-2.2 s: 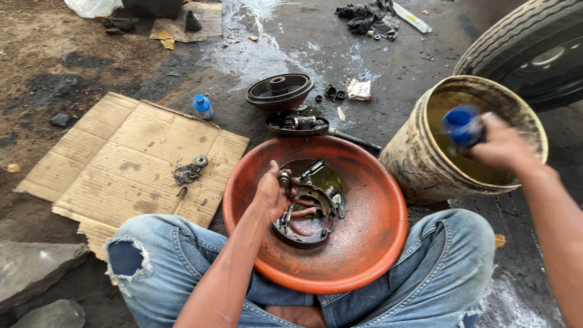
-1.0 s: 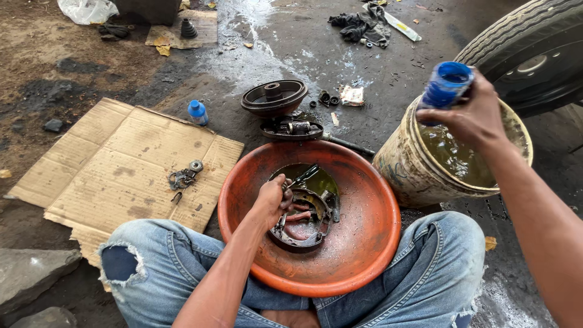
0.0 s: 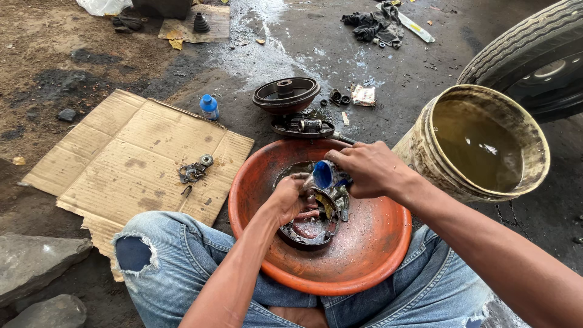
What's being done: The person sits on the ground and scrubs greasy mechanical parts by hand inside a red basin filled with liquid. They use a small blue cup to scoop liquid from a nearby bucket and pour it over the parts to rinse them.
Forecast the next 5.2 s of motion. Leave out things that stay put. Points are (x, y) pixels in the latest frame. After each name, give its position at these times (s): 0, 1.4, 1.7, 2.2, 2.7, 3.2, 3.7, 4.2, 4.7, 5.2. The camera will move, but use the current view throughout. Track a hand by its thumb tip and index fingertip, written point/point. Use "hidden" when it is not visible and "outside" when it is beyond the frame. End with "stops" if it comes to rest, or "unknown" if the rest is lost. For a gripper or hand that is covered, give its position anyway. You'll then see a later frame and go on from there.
small blue plastic cup: (329, 176) (341, 172) (329, 175) (327, 171) (328, 170) (330, 170) (340, 167) (341, 180) (333, 169) (331, 172)
small cylindrical metal piston: (305, 190) (307, 186) (310, 193) (309, 193) (317, 197) (315, 194) (315, 184) (286, 182) hidden hidden
left hand: (302, 180)/(311, 177) (304, 168)/(308, 184) (317, 176)/(314, 185) (311, 177)/(314, 187) (323, 186)/(320, 192) (316, 182)/(322, 187) (312, 182)/(319, 176) (294, 191)/(293, 178) (219, 168)/(223, 160) (173, 174)/(171, 169)
right hand: (359, 178)/(335, 159) (366, 182)/(345, 156) (348, 181)/(331, 159) (349, 176)/(329, 153) (351, 177)/(331, 152) (350, 178)/(333, 152) (346, 184)/(341, 154) (332, 198)/(339, 172) (323, 186)/(333, 159) (323, 187)/(330, 163)

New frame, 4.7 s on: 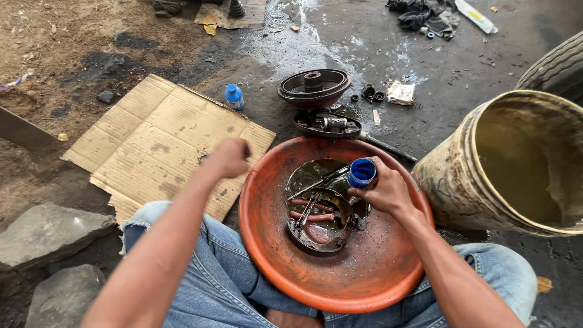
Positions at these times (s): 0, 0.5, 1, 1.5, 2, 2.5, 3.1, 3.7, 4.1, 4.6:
small blue plastic cup: (363, 174) (360, 176) (361, 174) (341, 223) stops
left hand: (243, 163)/(248, 155) (201, 163)/(200, 158) (248, 149)/(242, 137) (321, 191)/(321, 180) (330, 174)/(333, 170) (333, 174)/(335, 175) (323, 185)/(328, 178) (332, 196)/(335, 184) (334, 186)/(336, 187) (337, 187)/(340, 190)
right hand: (350, 193)/(364, 164) (349, 194)/(359, 168) (347, 192)/(357, 164) (382, 209)/(373, 184) (358, 210)/(372, 199) (368, 189)/(371, 179) (355, 191)/(356, 184) (364, 193)/(366, 191) (349, 211)/(345, 194) (346, 197)/(345, 195)

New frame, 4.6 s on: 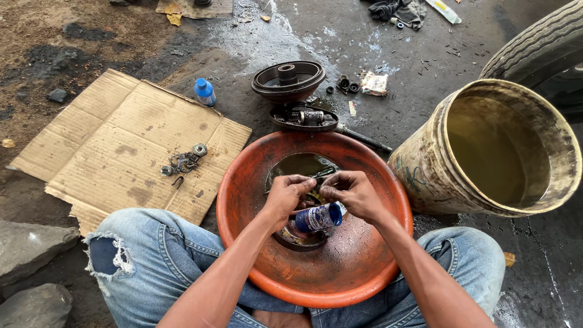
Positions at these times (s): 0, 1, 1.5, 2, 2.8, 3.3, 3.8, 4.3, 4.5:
small greasy round metal part: (316, 185) (320, 187) (318, 189) (320, 189) (316, 191) (317, 186) (296, 171) (305, 176) (307, 178)
left hand: (313, 182)/(317, 184) (323, 196)/(326, 190) (325, 197)/(330, 190) (325, 197)/(325, 194) (317, 192)/(317, 189) (320, 192)/(312, 187) (302, 175)/(298, 165) (314, 185)/(308, 170) (311, 186)/(306, 171)
right hand: (323, 191)/(322, 189) (325, 185)/(324, 175) (324, 185)/(323, 179) (325, 188)/(323, 187) (320, 186)/(314, 185) (322, 182)/(321, 184) (336, 170)/(331, 167) (327, 175)/(326, 165) (317, 184)/(316, 173)

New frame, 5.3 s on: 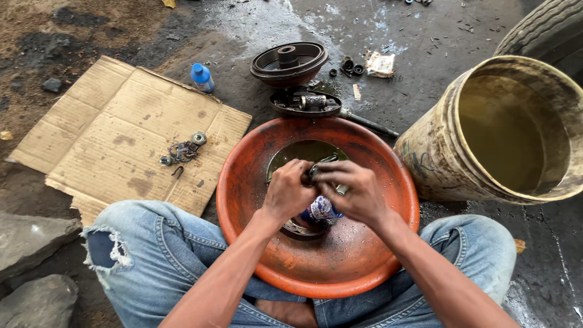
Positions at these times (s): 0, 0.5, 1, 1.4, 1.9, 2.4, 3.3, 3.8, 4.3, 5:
left hand: (316, 177)/(313, 164) (318, 182)/(312, 165) (317, 178)/(317, 163) (319, 179)/(314, 163) (322, 181)/(314, 167) (324, 181)/(315, 169) (322, 178)/(312, 157) (320, 178)/(311, 164) (328, 183)/(318, 173) (322, 185)/(314, 176)
right hand: (323, 180)/(319, 171) (325, 181)/(321, 173) (324, 185)/(319, 176) (324, 187)/(320, 177) (326, 177)/(321, 168) (328, 181)/(322, 174) (336, 163)/(332, 154) (328, 164)/(325, 165) (330, 161)/(328, 165) (330, 158)/(334, 164)

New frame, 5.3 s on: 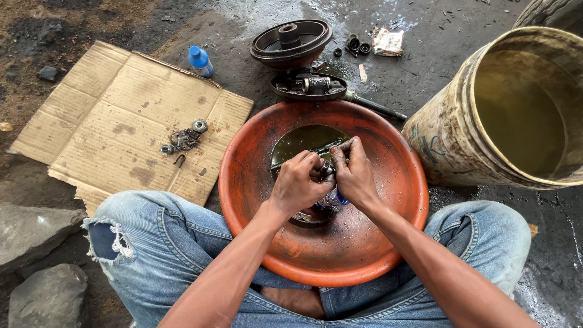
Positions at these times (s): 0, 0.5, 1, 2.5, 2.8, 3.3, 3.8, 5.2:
small greasy round metal part: (325, 170) (326, 170) (326, 169) (323, 169) (322, 169) (319, 168) (318, 170) (318, 161)
left hand: (328, 178)/(318, 168) (328, 179)/(316, 169) (328, 178)/(317, 168) (328, 174)/(316, 166) (326, 173)/(313, 165) (326, 172)/(317, 163) (323, 173)/(317, 164) (321, 166)/(316, 150)

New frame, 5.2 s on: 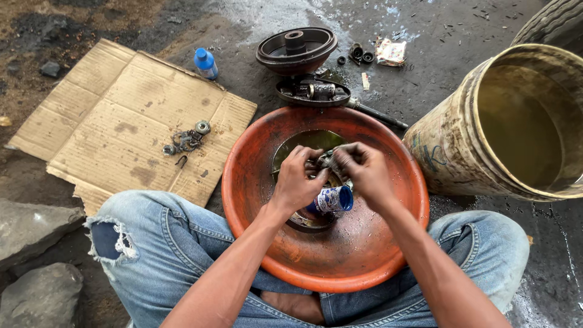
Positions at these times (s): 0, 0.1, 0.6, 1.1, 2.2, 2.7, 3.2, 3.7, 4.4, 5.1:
left hand: (325, 169)/(320, 152) (325, 171)/(319, 156) (324, 173)/(318, 162) (324, 175)/(320, 163) (325, 174)/(321, 164) (328, 173)/(323, 161) (323, 172)/(324, 155) (329, 171)/(322, 156) (317, 168)/(315, 160) (320, 170)/(316, 167)
right hand: (336, 156)/(335, 155) (331, 156)/(328, 157) (335, 155)/(338, 156) (337, 153)/(342, 157) (334, 155)/(340, 157) (333, 151)/(339, 151) (356, 148)/(362, 142) (355, 163)/(362, 153) (329, 153)/(334, 153) (330, 154)/(335, 156)

